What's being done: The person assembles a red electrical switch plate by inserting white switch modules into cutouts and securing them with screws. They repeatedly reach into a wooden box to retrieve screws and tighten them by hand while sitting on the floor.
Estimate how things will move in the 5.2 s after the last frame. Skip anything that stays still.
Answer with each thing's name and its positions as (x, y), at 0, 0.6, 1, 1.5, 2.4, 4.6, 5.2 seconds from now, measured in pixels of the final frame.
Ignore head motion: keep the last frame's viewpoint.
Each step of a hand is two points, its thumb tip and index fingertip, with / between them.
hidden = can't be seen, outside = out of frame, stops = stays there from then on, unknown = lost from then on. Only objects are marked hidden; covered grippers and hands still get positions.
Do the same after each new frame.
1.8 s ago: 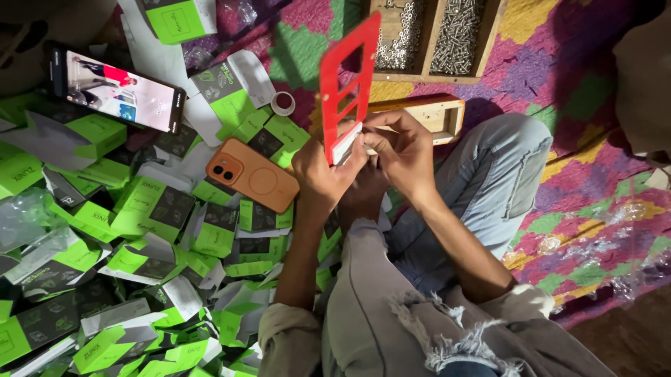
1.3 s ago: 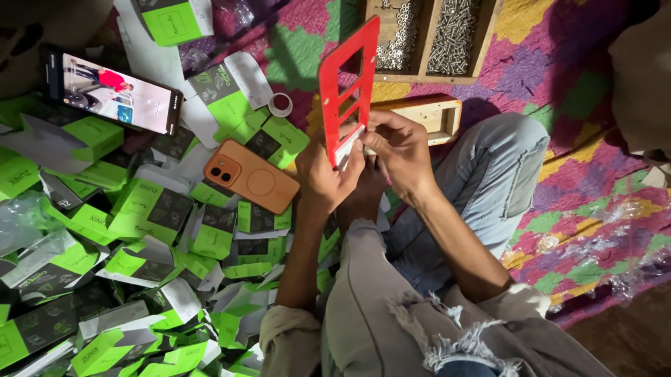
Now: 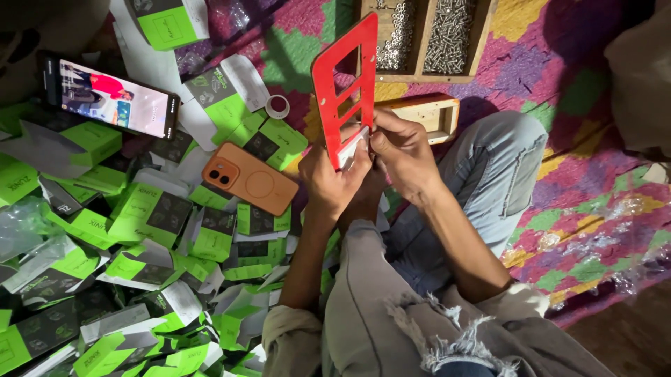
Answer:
red switch plate: (346, 94) (349, 100) (347, 100) (345, 105) (336, 99) (321, 125) (322, 122)
left hand: (364, 141)/(351, 127) (361, 144)/(350, 129) (358, 144)/(348, 129) (356, 150)/(347, 133) (359, 139)/(348, 124) (333, 149)/(327, 139) (336, 148)/(331, 138)
right hand: (368, 133)/(361, 109) (365, 140)/(357, 117) (358, 141)/(352, 117) (356, 141)/(349, 120) (370, 144)/(369, 130) unknown

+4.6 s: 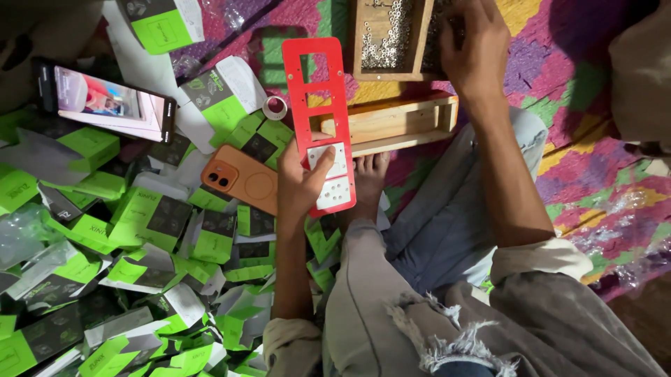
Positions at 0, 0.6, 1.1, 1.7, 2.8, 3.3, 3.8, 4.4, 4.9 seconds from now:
red switch plate: (320, 126) (321, 123) (330, 118) (333, 113) (357, 104) (355, 105) (337, 103) (344, 109) (322, 110)
small silver screw: hidden (407, 110) (355, 157) (358, 154) hidden hidden hidden hidden hidden
left hand: (331, 150)/(326, 140) (334, 149)/(330, 139) (343, 151)/(338, 139) (351, 152)/(341, 138) (360, 152)/(350, 136) (361, 154)/(350, 136) (357, 153)/(344, 136) (358, 154)/(346, 139) (347, 145)/(336, 133)

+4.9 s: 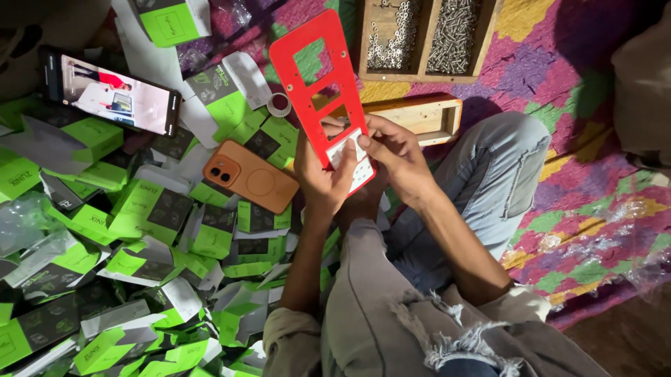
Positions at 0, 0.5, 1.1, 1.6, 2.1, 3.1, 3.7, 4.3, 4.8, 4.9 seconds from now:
red switch plate: (326, 105) (310, 104) (346, 135) (372, 173) (272, 122) (299, 112) (300, 114) (307, 110) (326, 110) (332, 110)
left hand: (351, 141)/(340, 128) (340, 138)/(327, 124) (378, 184)/(368, 130) (381, 205)/(378, 151) (260, 153)/(289, 122) (267, 132)/(317, 100) (271, 133)/(320, 100) (276, 130)/(320, 98) (296, 128)/(337, 105) (302, 128)/(347, 106)
right hand: (361, 140)/(351, 118) (372, 142)/(359, 132) (409, 128)/(400, 138) (418, 121)/(403, 138) (408, 14)/outside unknown

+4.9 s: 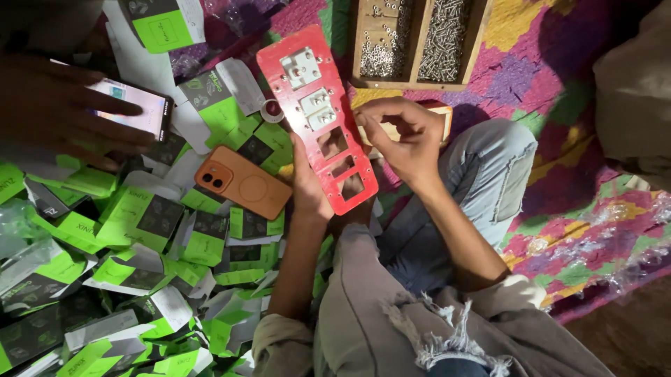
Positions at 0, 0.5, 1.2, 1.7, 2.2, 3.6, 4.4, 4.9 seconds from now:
red switch plate: (319, 118) (326, 121) (330, 123) (332, 123) (333, 122) (330, 121) stops
left hand: (289, 136)/(333, 114) (298, 138)/(343, 114) (300, 140)/(343, 118) (301, 140)/(349, 119) (303, 140)/(352, 120) (296, 141)/(345, 120) (295, 140)/(344, 121) (294, 139)/(340, 117)
right hand: (365, 120)/(365, 109) (355, 120)/(355, 107) (355, 121)/(358, 107) (358, 120)/(361, 106) (358, 120)/(363, 107) (353, 154)/(361, 129) (351, 151)/(361, 121) (349, 151)/(362, 120)

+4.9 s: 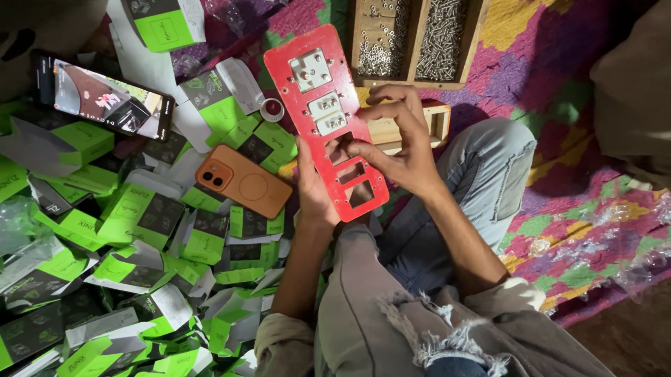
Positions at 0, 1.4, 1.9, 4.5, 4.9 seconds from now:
red switch plate: (327, 121) (349, 116) (343, 122) (359, 138) (362, 136)
white socket module: hidden hidden hidden (414, 31) (383, 130)
left hand: (295, 140)/(340, 118) (340, 140)/(320, 108) (354, 130)/(322, 111) (356, 168)/(320, 117) (352, 164)/(335, 116)
right hand: (349, 151)/(361, 120) (370, 154)/(363, 117) (367, 164)/(359, 125) (390, 22)/(431, 15) (370, 139)/(391, 133)

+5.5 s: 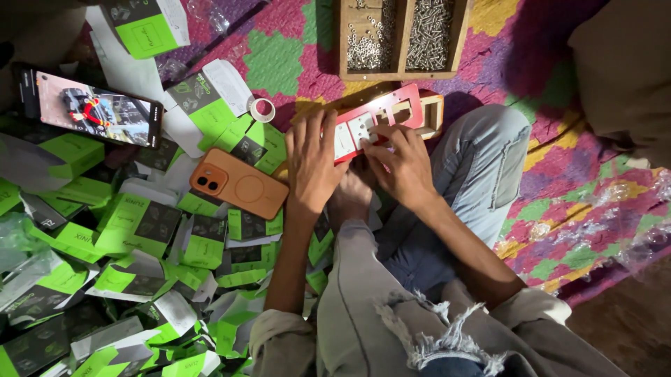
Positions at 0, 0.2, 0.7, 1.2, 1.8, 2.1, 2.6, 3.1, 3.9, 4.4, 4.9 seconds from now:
red switch plate: (356, 128) (356, 126) (357, 126) (356, 127) (356, 126) (356, 126) (358, 125) (358, 125) (353, 123) (364, 127) (333, 109)
white socket module: (363, 130) (363, 131) (364, 129) (363, 130) (361, 131) (363, 131) (361, 131) (359, 129) (354, 124) (370, 130) (322, 126)
left hand: (348, 157)/(332, 109) (359, 156)/(343, 108) (362, 160)/(339, 108) (363, 160)/(341, 110) (361, 158)/(342, 110) (361, 159)/(344, 110) (361, 159)/(343, 109) (359, 158)/(342, 107) (358, 158)/(337, 107) (366, 157)/(355, 115) (337, 155)/(304, 117)
right hand: (370, 156)/(363, 143) (392, 129)/(389, 117) (416, 34)/(412, 22) (382, 129)/(380, 117) (368, 125)/(365, 113) (370, 126)/(366, 113) (363, 131)/(361, 116) (364, 139)/(361, 116) (355, 134)/(354, 114) (415, 117)/(428, 96) (415, 79)/(415, 71)

